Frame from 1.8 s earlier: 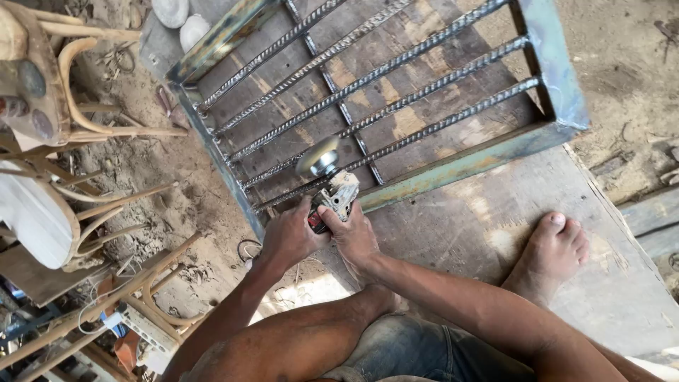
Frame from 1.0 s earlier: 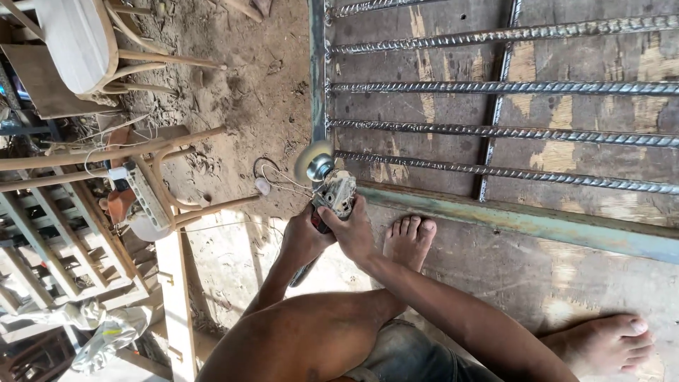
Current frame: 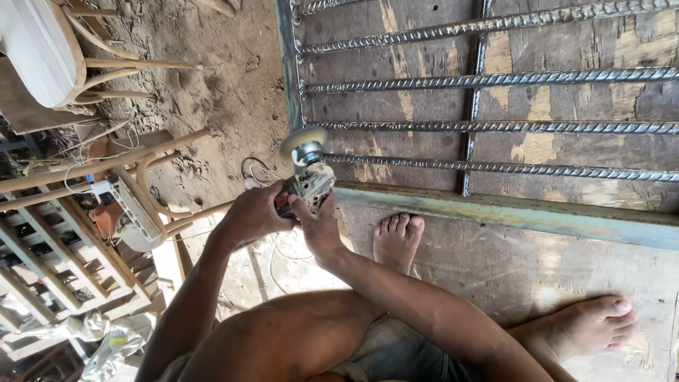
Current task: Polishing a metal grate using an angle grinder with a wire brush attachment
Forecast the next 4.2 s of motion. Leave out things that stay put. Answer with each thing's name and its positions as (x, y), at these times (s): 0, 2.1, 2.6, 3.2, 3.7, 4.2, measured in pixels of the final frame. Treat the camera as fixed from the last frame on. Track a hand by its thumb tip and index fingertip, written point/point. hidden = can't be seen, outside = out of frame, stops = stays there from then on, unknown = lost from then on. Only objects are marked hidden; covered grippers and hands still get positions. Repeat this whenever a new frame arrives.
angle grinder with wire brush: (306, 189) (327, 218) (329, 221) (337, 215) (358, 215) (365, 210)
left hand: (296, 227)/(287, 191) (326, 250)/(310, 223) (324, 252)/(308, 221) (327, 247)/(315, 208) (340, 243)/(333, 205) (349, 241)/(340, 199)
right hand: (283, 188)/(305, 191) (310, 228)/(352, 214) (318, 234)/(336, 221) (317, 234)/(356, 205) (337, 228)/(396, 207) (346, 225)/(378, 206)

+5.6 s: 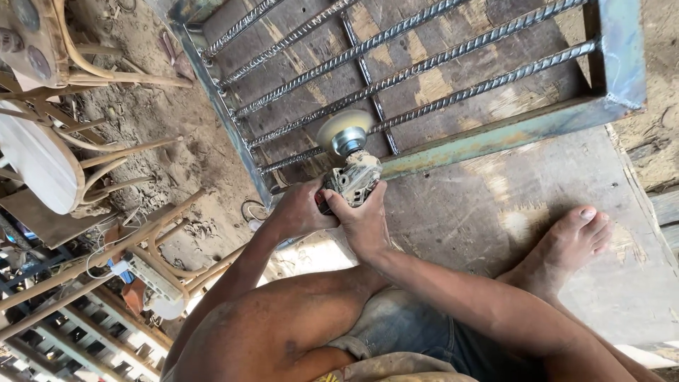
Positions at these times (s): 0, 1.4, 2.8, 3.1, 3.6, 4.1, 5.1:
angle grinder with wire brush: (348, 183) (327, 202) (318, 184) (322, 185) (307, 171) (293, 169) (266, 205)
left hand: (341, 219)/(328, 202) (330, 224)/(319, 221) (325, 205)/(313, 202) (327, 212)/(309, 188) (307, 193)/(302, 186) (298, 205)/(293, 189) (279, 230)/(274, 216)
right hand: (313, 192)/(352, 190) (306, 224)/(344, 205) (300, 200)/(333, 180) (307, 203)/(335, 188) (281, 186)/(321, 171) (267, 183)/(306, 169) (241, 221)/(277, 204)

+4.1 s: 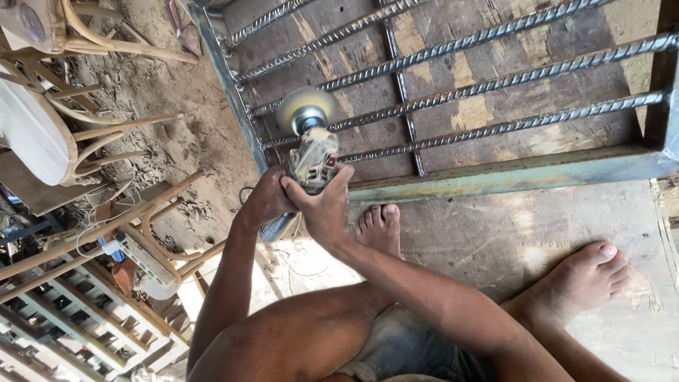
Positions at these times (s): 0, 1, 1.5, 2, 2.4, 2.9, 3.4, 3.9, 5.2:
angle grinder with wire brush: (310, 164) (275, 199) (287, 202) (301, 192) (307, 194) (311, 192) (307, 191) stops
left hand: (311, 204)/(307, 186) (286, 226)/(281, 210) (303, 226)/(294, 222) (303, 216)/(290, 217) (305, 218)/(291, 207) (306, 221)/(289, 196) stops
right hand: (283, 179)/(324, 166) (249, 215)/(289, 200) (256, 217)/(300, 194) (277, 210)/(314, 191) (282, 202)/(323, 187) (300, 201)/(316, 196) (294, 203)/(312, 198) (281, 199)/(304, 195) (295, 204)/(312, 198)

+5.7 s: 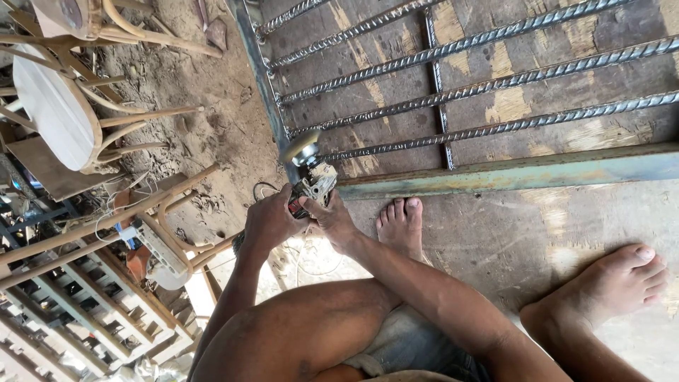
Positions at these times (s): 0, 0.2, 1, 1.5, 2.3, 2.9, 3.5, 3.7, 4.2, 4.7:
angle grinder with wire brush: (312, 188) (308, 185) (319, 159) (356, 127) (367, 147) (317, 192) (314, 194) (377, 187) (413, 158) (368, 118)
left hand: (307, 217)/(290, 193) (308, 213)/(291, 195) (329, 188)/(317, 183) (364, 160)/(348, 152) (372, 173)/(361, 165) (345, 217)/(327, 199) (344, 222)/(325, 196) (391, 226)/(377, 193) (417, 192)/(400, 175) (390, 134)/(388, 119)
right hand: (303, 200)/(317, 196) (293, 197)/(313, 191) (298, 170)/(330, 165) (334, 130)/(375, 125) (346, 148)/(381, 144) (349, 233)/(370, 193) (501, 246)/(508, 206) (442, 205)/(450, 187) (403, 160)/(440, 149) (350, 147)/(394, 108)

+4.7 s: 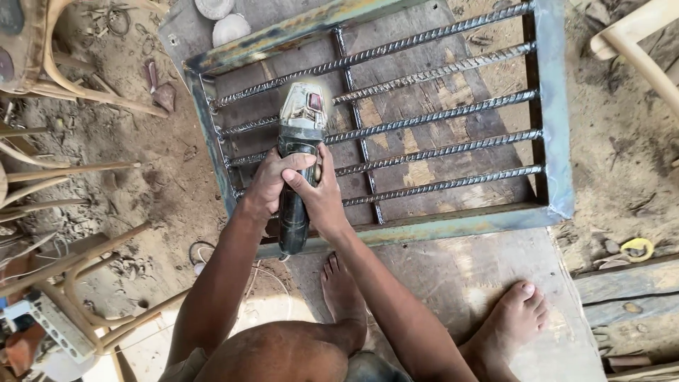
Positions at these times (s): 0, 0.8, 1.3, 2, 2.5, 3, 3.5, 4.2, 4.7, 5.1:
angle grinder with wire brush: (299, 149) (311, 131) (322, 123) (327, 124) (346, 120) (369, 110) (385, 109) (390, 126) (416, 113) (443, 105)
left hand: (318, 161)/(315, 150) (323, 130)/(324, 135) (327, 113)/(329, 124) (338, 120)/(341, 129) (361, 114)/(360, 123) (386, 102)/(379, 117) (404, 118)/(394, 115) (420, 150)/(393, 133) (444, 139)/(416, 121) (471, 133)/(446, 118)
right hand: (285, 171)/(320, 142) (302, 142)/(321, 123) (325, 132)/(337, 113) (333, 143)/(344, 119) (350, 137)/(363, 115) (370, 131)/(383, 110) (383, 130)/(398, 106) (387, 164)/(393, 147) (408, 156)/(410, 139) (434, 141)/(439, 123)

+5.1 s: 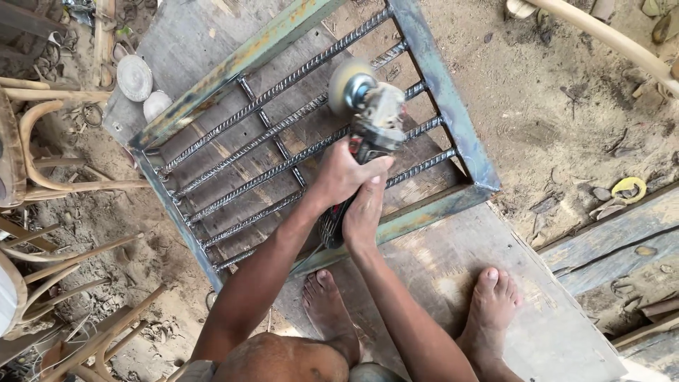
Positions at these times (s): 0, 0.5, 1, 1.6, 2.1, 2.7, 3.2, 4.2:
angle grinder with wire brush: (368, 145) (350, 114) (353, 95) (353, 110) (353, 129) (322, 166) (264, 227) (256, 255)
left hand: (395, 165)/(377, 155) (366, 102)/(361, 116) (366, 81)/(362, 93) (375, 92)/(367, 109) (369, 123)/(368, 134) (341, 157)/(338, 163) (272, 217)/(279, 223) (244, 267)/(252, 259)
right hand: (369, 179)/(376, 159) (334, 151)/(374, 124) (330, 122)/(370, 100) (330, 134)/(373, 115) (330, 166)/(371, 138) (301, 199)/(340, 167) (245, 259)/(278, 221) (270, 276)/(292, 243)

